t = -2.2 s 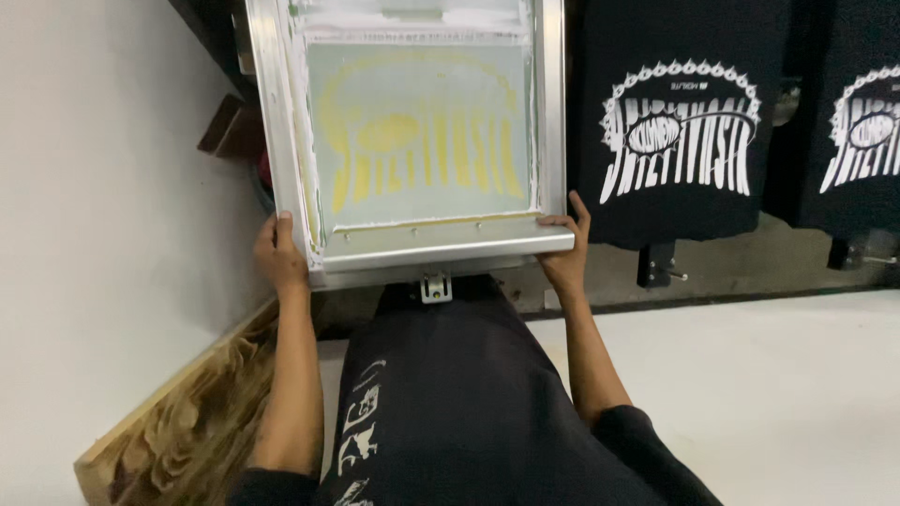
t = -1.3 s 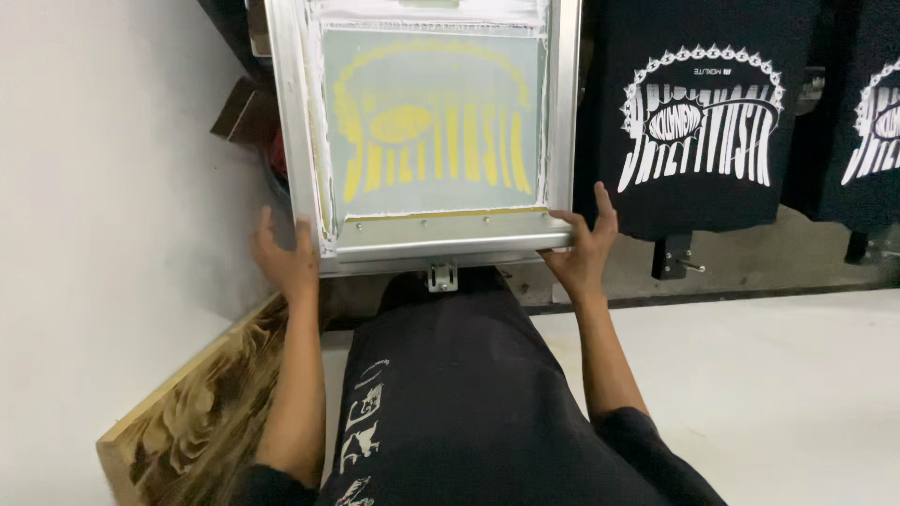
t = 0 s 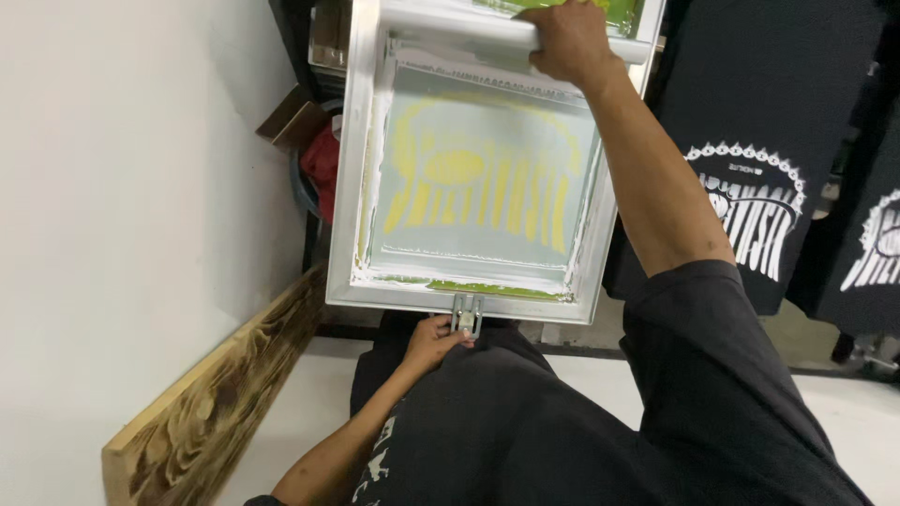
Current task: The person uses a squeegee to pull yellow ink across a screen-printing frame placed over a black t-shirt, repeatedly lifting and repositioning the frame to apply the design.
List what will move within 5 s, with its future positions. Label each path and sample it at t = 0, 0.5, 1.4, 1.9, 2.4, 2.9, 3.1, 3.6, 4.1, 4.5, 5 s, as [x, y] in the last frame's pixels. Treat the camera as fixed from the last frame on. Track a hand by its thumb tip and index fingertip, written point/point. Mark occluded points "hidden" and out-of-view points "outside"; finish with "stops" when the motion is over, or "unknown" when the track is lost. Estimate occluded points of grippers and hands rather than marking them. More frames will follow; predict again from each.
aluminum squeegee with yellow blade: [515, 34] [496, 154] [468, 279] [471, 267] [507, 115] [482, 251] [471, 279] [475, 262] [491, 158] [496, 181] [484, 246]
left hand: [469, 333]/[468, 324] [468, 331]/[467, 326] [417, 350]/[396, 311] [404, 275]/[396, 247] [396, 122]/[404, 95] [401, 260]/[392, 235] [403, 301]/[389, 261] [409, 284]/[390, 242] [430, 177]/[406, 144] [405, 198]/[402, 163] [404, 255]/[395, 235]
right hand: [540, 48]/[517, 14] [530, 163]/[496, 142] [554, 307]/[547, 275] [545, 276]/[543, 255] [601, 149]/[588, 123] [562, 273]/[561, 247] [558, 304]/[544, 274] [561, 288]/[548, 258] [570, 181]/[570, 159] [593, 212]/[580, 179] [559, 270]/[558, 251]

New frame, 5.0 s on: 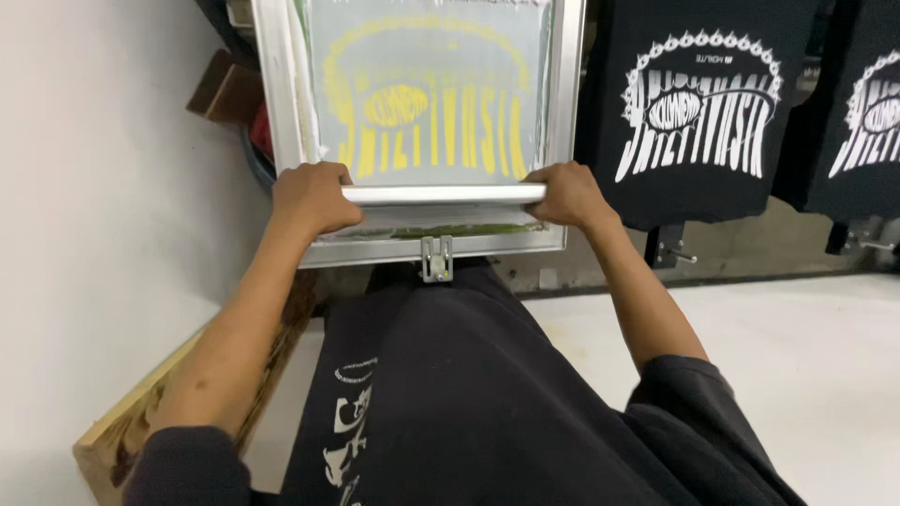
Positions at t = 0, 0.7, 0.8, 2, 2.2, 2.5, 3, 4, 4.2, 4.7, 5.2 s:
aluminum screen-printing frame: [425, 77] [425, 77] [425, 77] [425, 77] [425, 77] [425, 77] [425, 77] [420, 92] [440, 94] [704, 116] [703, 122]
aluminum squeegee with yellow blade: [443, 194] [442, 190] [440, 137] [434, 38] [430, 182] [430, 206] [434, 10] [443, 245] [461, 260] [639, 289] [669, 288]
left hand: [359, 216]/[347, 197] [384, 216]/[359, 197] [387, 164]/[353, 149] [332, 57]/[325, 24] [351, 218]/[327, 176] [372, 231]/[347, 211] [326, 38]/outside [290, 210]/[290, 215] [301, 223]/[300, 223] [511, 189]/[502, 176] [517, 201]/[508, 192]
right hand: [526, 206]/[523, 187] [528, 182]/[522, 163] [526, 126]/[520, 106] [533, 58]/[523, 30] [538, 212]/[520, 164] [517, 203]/[509, 190] [531, 35]/[545, 4] [529, 241]/[547, 229] [550, 258]/[569, 244] [729, 312]/[740, 316] [768, 313]/[779, 309]

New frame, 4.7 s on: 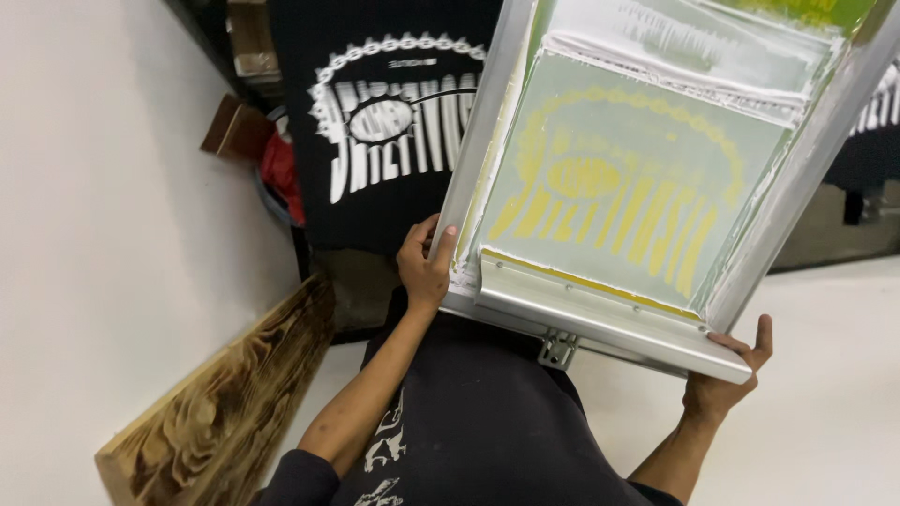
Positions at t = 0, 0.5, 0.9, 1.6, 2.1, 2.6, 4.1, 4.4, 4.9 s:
aluminum screen-printing frame: [647, 141] [666, 147] [594, 143] [460, 163] [502, 157] [489, 144] [94, 231] [205, 145] [382, 114]
aluminum squeegee with yellow blade: [607, 318] [633, 315] [614, 314] [528, 379] [528, 375] [535, 365] [244, 418] [306, 351] [415, 299]
left hand: [449, 229]/[446, 217] [464, 240]/[458, 231] [417, 273]/[430, 288] [303, 389]/[332, 361] [370, 396]/[358, 382] [293, 354]/[329, 338] outside/[76, 467] [61, 404]/[129, 359] [222, 273]/[253, 272]
right hand: [701, 336]/[713, 340] [738, 335]/[750, 330] [728, 311]/[752, 296] [611, 338]/[633, 315] [614, 336]/[635, 318] [626, 329]/[645, 316] [351, 330]/[356, 308] [422, 296]/[431, 271] [510, 298]/[532, 276]

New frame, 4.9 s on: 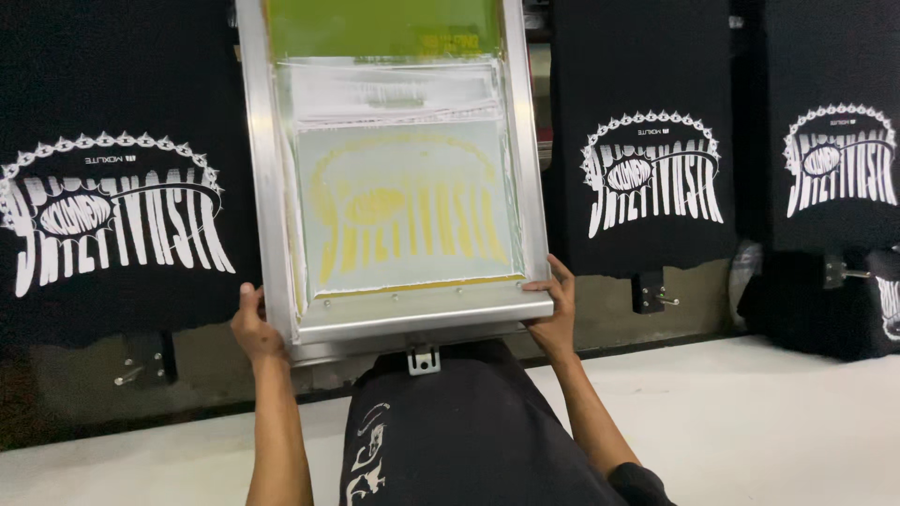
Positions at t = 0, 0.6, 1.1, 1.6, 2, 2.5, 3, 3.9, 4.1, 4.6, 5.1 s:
aluminum screen-printing frame: [398, 148] [407, 143] [412, 165] [414, 170] [413, 168] [412, 171] [410, 157] [324, 100] [271, 98] [291, 107] [113, 35]
aluminum squeegee with yellow blade: [422, 309] [432, 294] [435, 292] [435, 299] [430, 303] [429, 311] [432, 309] [390, 304] [363, 307] [376, 314] [223, 267]
left hand: [248, 284]/[274, 285] [267, 267]/[291, 270] [287, 264]/[302, 273] [293, 272]/[296, 272] [292, 271]/[295, 271] [293, 272]/[295, 272] [293, 271]/[294, 273] [210, 291]/[216, 292] [163, 300]/[173, 298] [166, 303]/[200, 313] outside/[8, 248]
right hand: [508, 308]/[526, 289] [512, 294]/[532, 276] [511, 291]/[529, 273] [518, 296]/[524, 281] [514, 317]/[491, 297] [496, 337]/[488, 304] [544, 246]/[538, 254] [512, 210]/[512, 210] [482, 198]/[482, 202] [497, 212]/[493, 214] [378, 168]/[381, 184]

